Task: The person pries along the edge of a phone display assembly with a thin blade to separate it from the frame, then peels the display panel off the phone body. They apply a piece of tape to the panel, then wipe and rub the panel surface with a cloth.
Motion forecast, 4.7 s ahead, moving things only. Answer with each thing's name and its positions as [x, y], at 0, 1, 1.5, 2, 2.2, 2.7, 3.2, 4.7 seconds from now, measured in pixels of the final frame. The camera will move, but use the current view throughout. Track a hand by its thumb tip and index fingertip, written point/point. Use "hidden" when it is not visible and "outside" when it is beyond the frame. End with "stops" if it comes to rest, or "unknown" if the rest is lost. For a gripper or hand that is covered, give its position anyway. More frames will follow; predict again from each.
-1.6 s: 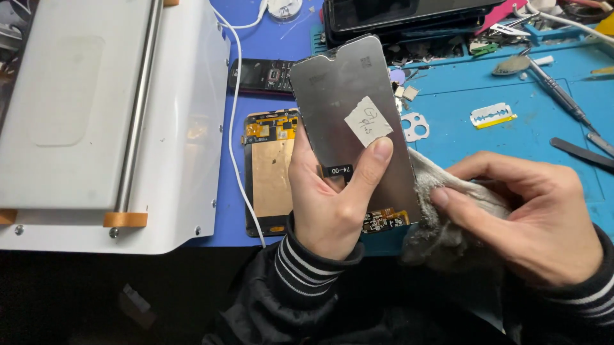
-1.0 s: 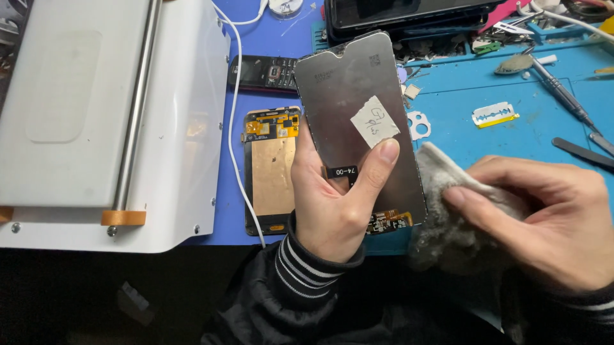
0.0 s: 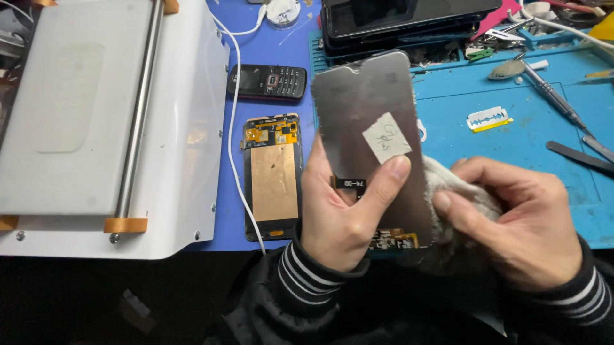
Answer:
phone display panel with tape label: [374, 151] [397, 167] [389, 160] [427, 192] [440, 200] [438, 200] [432, 194] [445, 207]
dirty white cloth: [456, 216] [463, 201] [454, 211] [488, 185] [501, 173] [496, 180] [483, 196] [497, 195]
left hand: [402, 168]/[382, 123] [418, 181]/[408, 136] [414, 175]/[402, 136] [448, 212]/[445, 158] [464, 219]/[461, 167] [457, 216]/[461, 154] [454, 207]/[457, 149] [466, 224]/[473, 165]
right hand: [440, 205]/[438, 201] [456, 176]/[455, 161] [441, 185]/[440, 179] [489, 141]/[490, 146] [510, 126]/[511, 127] [503, 138]/[502, 143] [484, 155]/[480, 156] [507, 153]/[509, 159]

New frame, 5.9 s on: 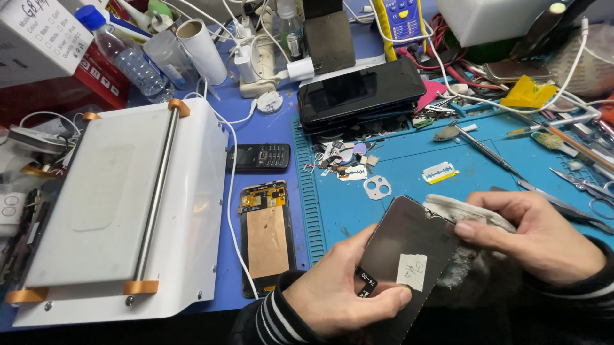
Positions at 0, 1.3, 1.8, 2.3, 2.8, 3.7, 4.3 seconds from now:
phone display panel with tape label: [400, 265] [329, 226] [331, 228] [352, 231] [349, 237] [334, 230] [333, 232]
dirty white cloth: [460, 244] [419, 272] [417, 279] [431, 266] [435, 262] [422, 272] [422, 263]
left hand: [401, 295]/[415, 248] [367, 225]/[370, 214] [373, 229]/[380, 226] [396, 236]/[403, 234] [396, 242]/[405, 239] [379, 231]/[387, 232] [378, 232]/[381, 224]
right hand: [458, 229]/[463, 239] [424, 256]/[421, 254] [418, 252]/[419, 252] [430, 228]/[427, 228] [433, 220]/[425, 220] [415, 237]/[415, 238] [416, 232]/[416, 233]

